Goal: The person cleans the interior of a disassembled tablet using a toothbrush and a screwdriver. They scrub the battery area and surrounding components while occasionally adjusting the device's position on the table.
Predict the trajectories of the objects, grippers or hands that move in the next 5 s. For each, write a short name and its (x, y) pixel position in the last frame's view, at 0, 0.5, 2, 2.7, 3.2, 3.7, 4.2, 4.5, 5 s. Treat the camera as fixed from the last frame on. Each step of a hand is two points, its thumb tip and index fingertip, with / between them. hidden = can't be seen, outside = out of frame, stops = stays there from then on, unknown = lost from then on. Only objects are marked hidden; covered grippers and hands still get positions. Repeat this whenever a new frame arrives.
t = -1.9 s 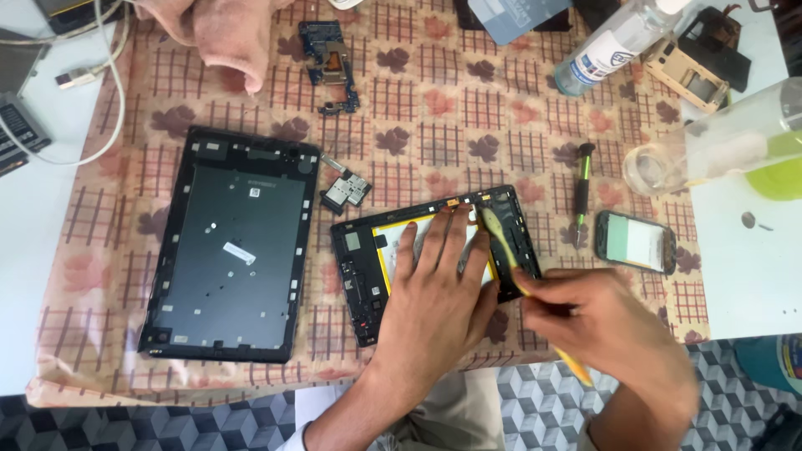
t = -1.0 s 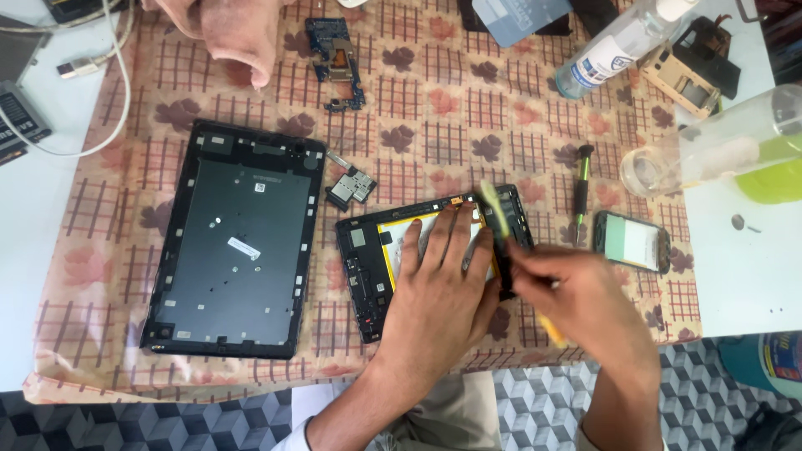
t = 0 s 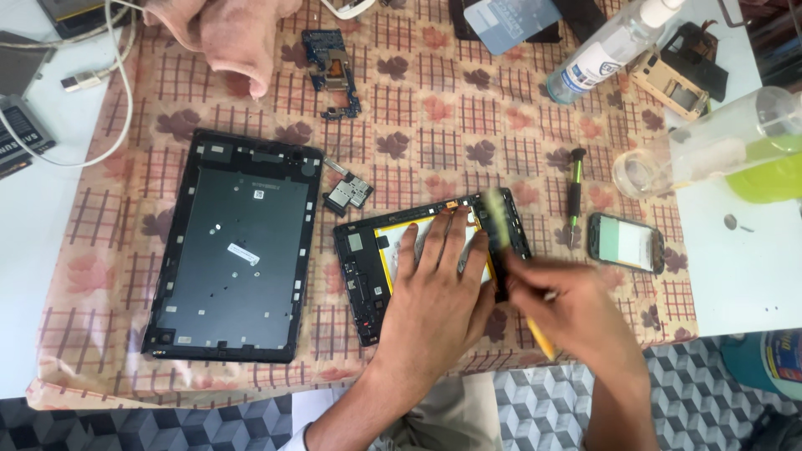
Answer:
yellow toothbrush: (516, 278) (525, 264) (508, 282) (518, 301) (542, 297) (526, 326) (525, 349) (536, 322) (516, 268)
right hand: (516, 287)/(509, 255) (525, 280)/(514, 251) (508, 306)/(494, 273) (520, 319)/(508, 282) (537, 315)/(533, 280) (529, 355)/(523, 320) (526, 371)/(519, 328) (540, 342)/(535, 304) (516, 294)/(524, 259)

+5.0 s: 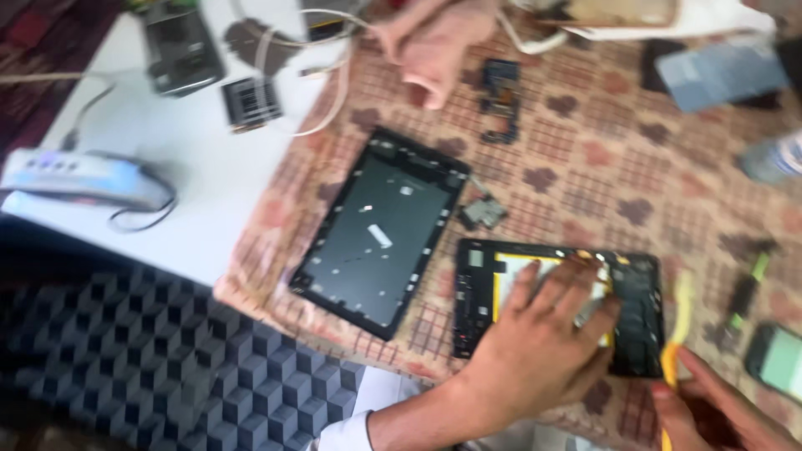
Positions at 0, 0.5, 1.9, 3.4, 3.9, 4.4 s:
yellow toothbrush: (670, 363) (666, 374) (670, 366) (686, 395) (684, 391) (682, 390)
opened tablet body with yellow-edged battery: (558, 307) (552, 309) (548, 310) (572, 316) (572, 317) (564, 310)
left hand: (608, 359)/(612, 300) (595, 360)/(602, 304) (592, 359)/(600, 301) (628, 370)/(644, 313) (630, 371)/(646, 313) (623, 370)/(639, 312)
right hand: (660, 392)/(685, 357) (658, 414)/(683, 381) (656, 402)/(678, 360) (673, 408)/(699, 374) stops

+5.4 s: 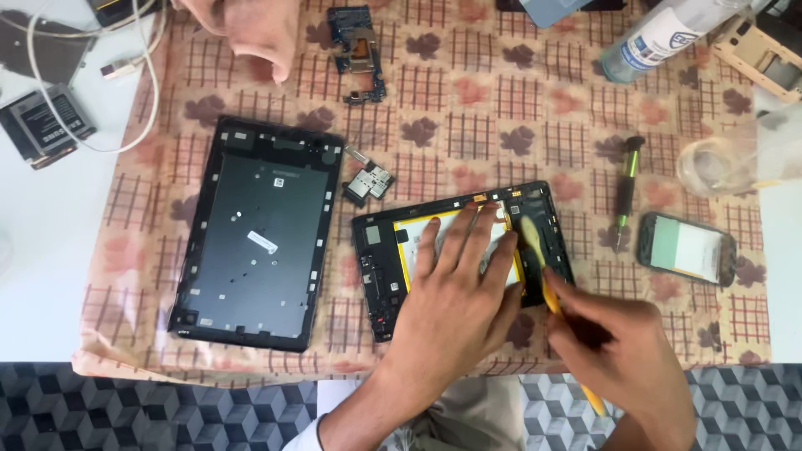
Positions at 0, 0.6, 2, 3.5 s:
yellow toothbrush: (555, 307) (566, 330) (566, 305) (552, 311)
right hand: (549, 323)/(541, 272) (554, 342)/(532, 275) (575, 330)/(560, 281) (538, 264)/(537, 245)

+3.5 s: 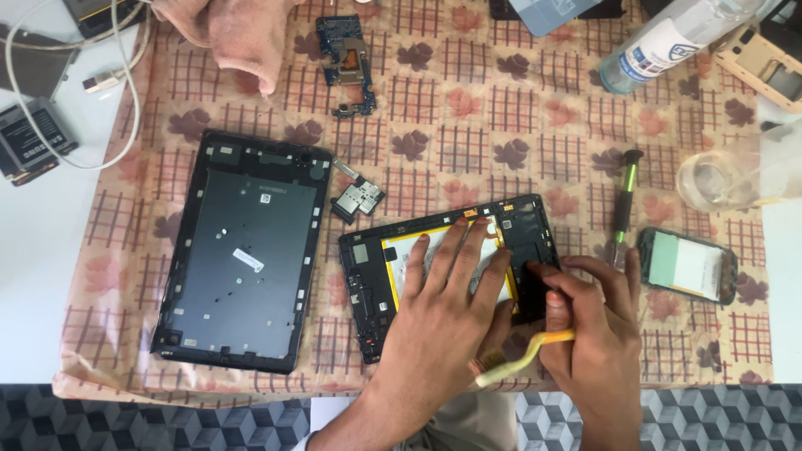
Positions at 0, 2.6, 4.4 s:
left hand: (504, 309)/(497, 251) outside outside

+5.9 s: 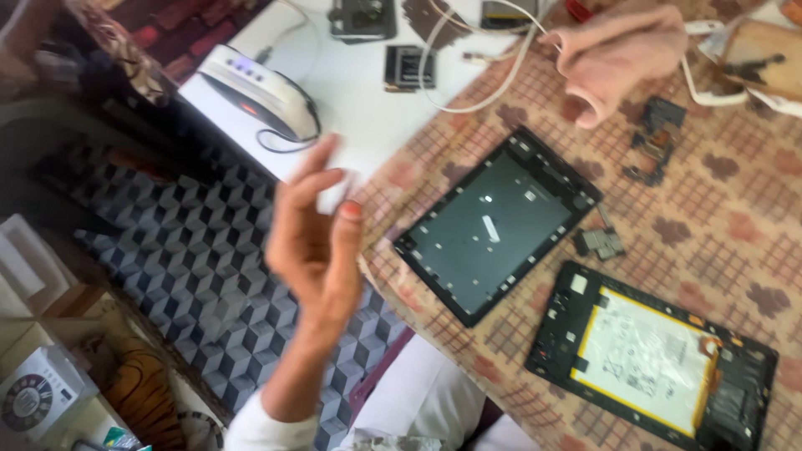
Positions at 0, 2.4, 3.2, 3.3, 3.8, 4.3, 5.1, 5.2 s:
opened tablet body with yellow-edged battery: (649, 362) (649, 362) (690, 386) (680, 381) outside outside outside outside
left hand: (346, 200)/(343, 174) (500, 309)/(479, 192) (659, 450)/(704, 310) (660, 450)/(714, 310) outside/(746, 324) outside/(704, 350) (549, 344)/(543, 291) (558, 352)/(542, 295)

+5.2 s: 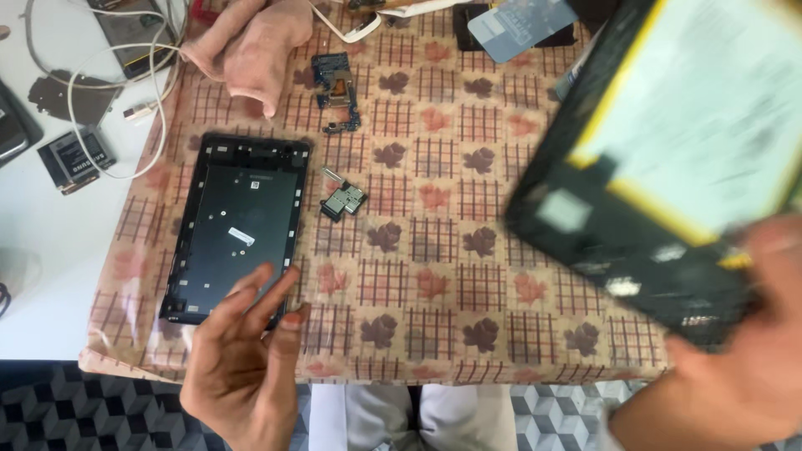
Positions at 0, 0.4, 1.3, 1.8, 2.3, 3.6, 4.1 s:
yellow toothbrush: (507, 328) (482, 296) (588, 241) (589, 299) (608, 367) hidden (491, 360)
opened tablet body with yellow-edged battery: (695, 113) (415, 255) (398, 251) (409, 255) (430, 252) (332, 264) (332, 264)
left hand: (291, 317)/(260, 280) (471, 375)/(375, 237) (393, 334)/(378, 229) (398, 347)/(398, 225) (402, 324)/(428, 227) (203, 365)/(310, 239) (237, 401)/(301, 268)
right hand: (711, 259)/(703, 266) (449, 303)/(451, 327) (607, 266)/(586, 250) (607, 327)/(584, 319) (613, 385)/(604, 370) unknown

